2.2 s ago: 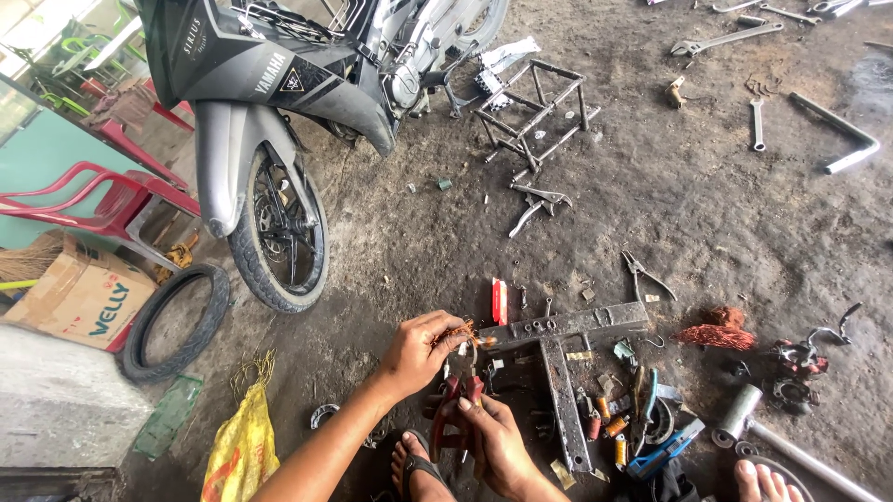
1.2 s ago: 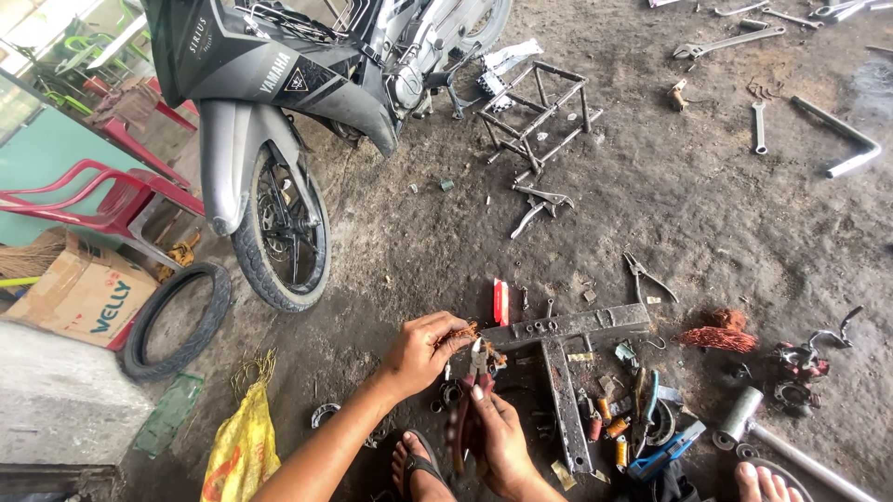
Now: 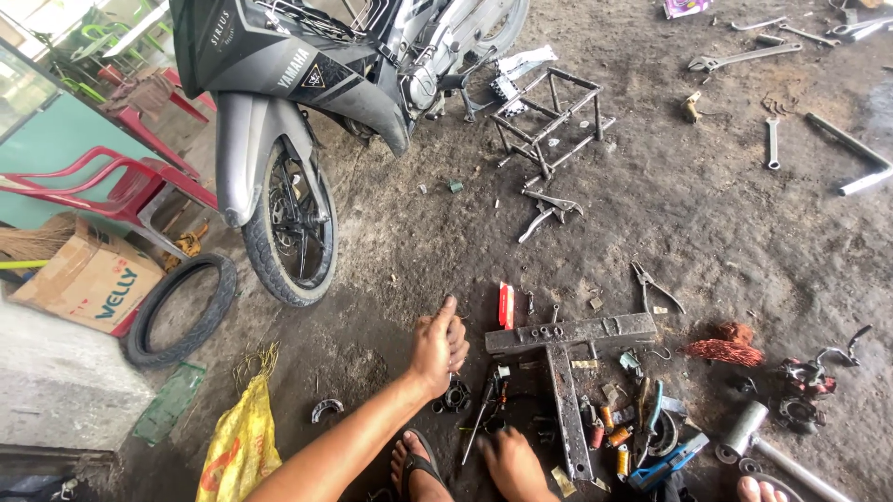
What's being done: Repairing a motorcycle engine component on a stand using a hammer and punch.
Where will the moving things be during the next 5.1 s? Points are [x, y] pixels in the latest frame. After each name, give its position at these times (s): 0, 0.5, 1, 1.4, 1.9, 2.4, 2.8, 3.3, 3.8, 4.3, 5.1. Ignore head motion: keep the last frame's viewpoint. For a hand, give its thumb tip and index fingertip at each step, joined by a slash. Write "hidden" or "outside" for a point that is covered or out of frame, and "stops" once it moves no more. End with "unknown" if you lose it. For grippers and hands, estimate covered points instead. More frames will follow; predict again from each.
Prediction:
red-handled cutting pliers: [497, 452] [511, 483] stops
wad of bright copper wire: [489, 353] [510, 380] hidden hidden hidden hidden [720, 299] [667, 287] stops
small copper coil on a metal core: [494, 375] [494, 375] [494, 375] [494, 375] [494, 375] [494, 375] [494, 375] [494, 375] [494, 375] [484, 368] [469, 358]
left hand: [450, 300]/[442, 342] [508, 351]/[517, 332] [476, 319]/[521, 303] [453, 300]/[532, 307] [465, 305]/[532, 306] [471, 317]/[509, 319] [487, 333]/[504, 330] [501, 383]/[496, 371] [485, 399]/[488, 388] [470, 418]/[473, 407] [461, 358]/[465, 328]
right hand: [482, 443]/[500, 437] [547, 358]/[496, 348] [532, 360]/[530, 386] [570, 361]/[564, 390] [588, 363]/[583, 392] [676, 373]/[653, 381] [653, 369]/[641, 371] [530, 425]/[542, 423] [509, 473]/[516, 443] [505, 413]/[508, 399] [493, 394]/[497, 354]

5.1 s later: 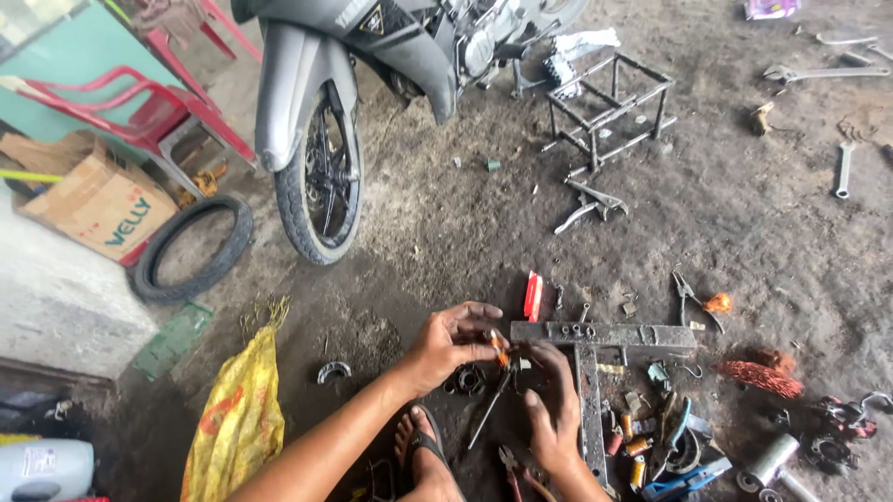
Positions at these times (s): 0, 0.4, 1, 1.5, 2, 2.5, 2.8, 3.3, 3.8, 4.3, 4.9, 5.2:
small copper coil on a metal core: [501, 350] [516, 364] [527, 356] [540, 353] [563, 349] [584, 332] [543, 348] [547, 348] [539, 352] [526, 360] [536, 358] [544, 362]
left hand: [493, 350]/[500, 319] [505, 360]/[513, 348] [511, 349]/[529, 342] [532, 359]/[538, 342] [537, 365]/[532, 355] [550, 429]/[558, 418] [536, 357]/[538, 330] [541, 372]/[536, 349] [539, 357]/[545, 344] [536, 367]/[538, 354] [538, 369]/[543, 348] [542, 368]/[547, 355]
right hand: [524, 392]/[532, 350] [517, 383]/[516, 370] [526, 378]/[528, 374] [545, 371]/[537, 349] [568, 364]/[559, 348] [581, 347]/[583, 335] [551, 367]/[564, 333] [568, 358]/[567, 332] [550, 369]/[553, 341] [550, 381]/[556, 348] [554, 379]/[566, 349] [556, 380]/[565, 351]

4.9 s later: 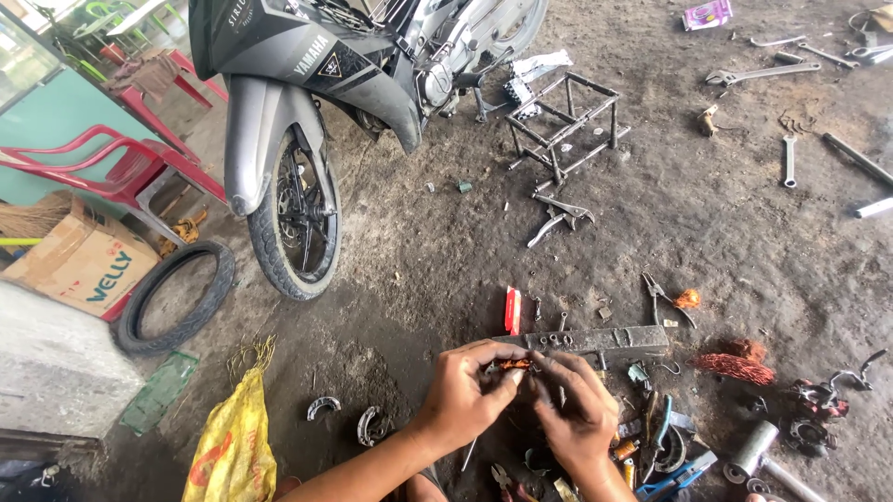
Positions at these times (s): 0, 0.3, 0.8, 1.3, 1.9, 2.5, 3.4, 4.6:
small copper coil on a metal core: [513, 364] [522, 367] [523, 369] [518, 365] [537, 355] [536, 360] [542, 364] [542, 376]
left hand: [516, 374]/[519, 354] [519, 373]/[523, 361] [518, 377]/[523, 362] [514, 369]/[520, 356] [523, 359]/[528, 344] [531, 372]/[539, 343] [537, 377]/[522, 349] [539, 389]/[530, 374]
right hand: [533, 383]/[542, 353] [535, 385]/[541, 355] [530, 386]/[538, 362] [530, 391]/[537, 366] [547, 372]/[551, 360] [558, 372]/[561, 364] [537, 393]/[550, 358] [539, 407]/[560, 390]

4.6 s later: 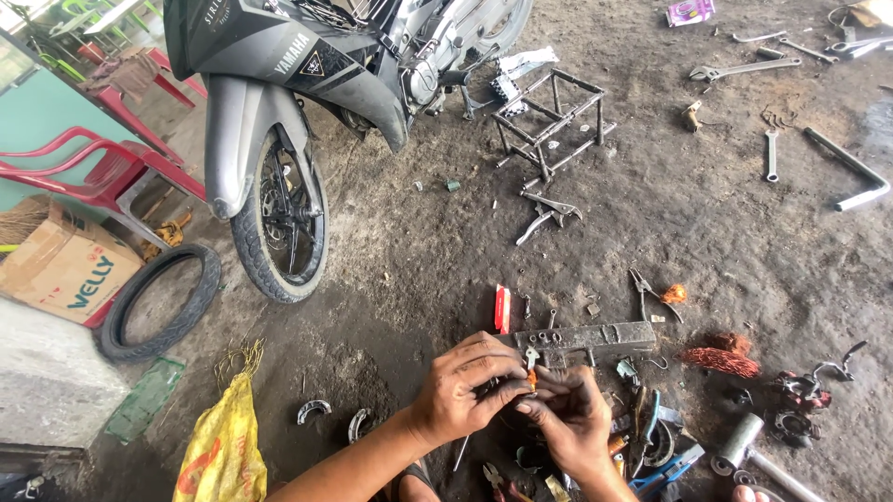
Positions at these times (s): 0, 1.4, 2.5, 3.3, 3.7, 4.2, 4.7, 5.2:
small copper coil on a metal core: [532, 372] [580, 385] [554, 388] stops
steel hammer with a metal handle: [772, 470] [772, 470] [772, 470] [772, 470] [772, 470] [772, 470] [731, 407] [665, 337]
short steel punch: hidden hidden hidden hidden hidden hidden [538, 360] [542, 377]
left hand: [527, 386]/[518, 372] [551, 386]/[548, 376] [517, 493]/[514, 489] [510, 426]/[508, 426] [524, 439]/[528, 433] [515, 424]/[519, 411] [538, 370]/[544, 359] [547, 383]/[543, 374]
right hand: [529, 404]/[549, 386] [582, 400]/[587, 385] [668, 375]/[687, 367] outside [729, 500]/[715, 477] [746, 471]/[762, 456] [772, 501]/[783, 478] [710, 445]/[714, 437]

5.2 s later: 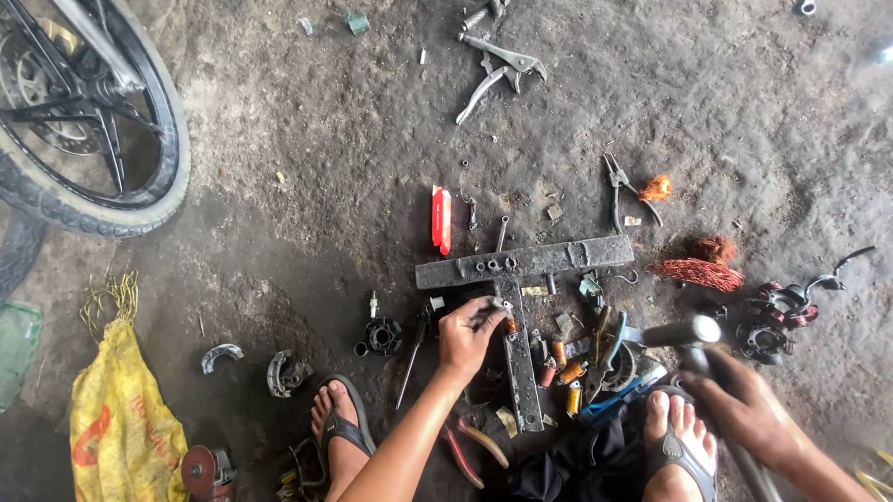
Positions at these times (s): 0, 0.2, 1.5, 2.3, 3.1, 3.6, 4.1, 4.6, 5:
steel hammer with a metal handle: [709, 383] [665, 386] [580, 381] [571, 375] [575, 381] [592, 361] [586, 369] [572, 374] [555, 368]
short steel punch: [498, 307] [498, 313] [506, 329] [501, 333] [500, 332] [490, 314] [498, 321] stops
left hand: [504, 314]/[499, 302] [505, 319]/[498, 309] [513, 332]/[508, 318] [506, 333]/[506, 317] [507, 334]/[503, 319] [492, 316]/[489, 307] [503, 324]/[500, 314] stops
right hand: [687, 376]/[691, 359] [635, 387]/[642, 355] [557, 385]/[561, 360] [540, 370]/[551, 356] [545, 371]/[553, 352] [563, 354]/[571, 343] [557, 363]/[565, 351] [542, 368]/[553, 355] [529, 364]/[543, 350]

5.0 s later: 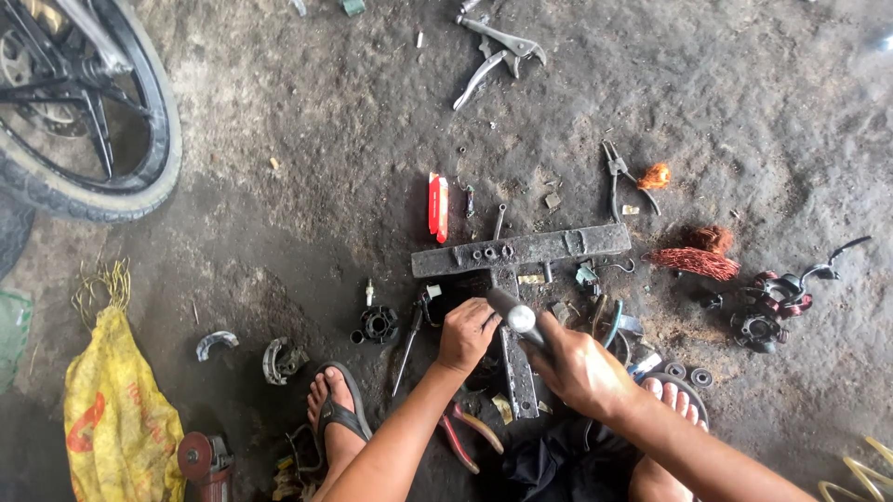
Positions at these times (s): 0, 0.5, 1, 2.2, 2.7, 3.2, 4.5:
steel hammer with a metal handle: [555, 357] [558, 354] [579, 351] [577, 351] [579, 360] [562, 359] [570, 370]
right hand: [528, 353]/[543, 338] [535, 350]/[545, 340] [551, 343]/[563, 331] [552, 343]/[558, 330] [552, 355]/[565, 344] [540, 366]/[546, 342] [544, 367]/[549, 352]

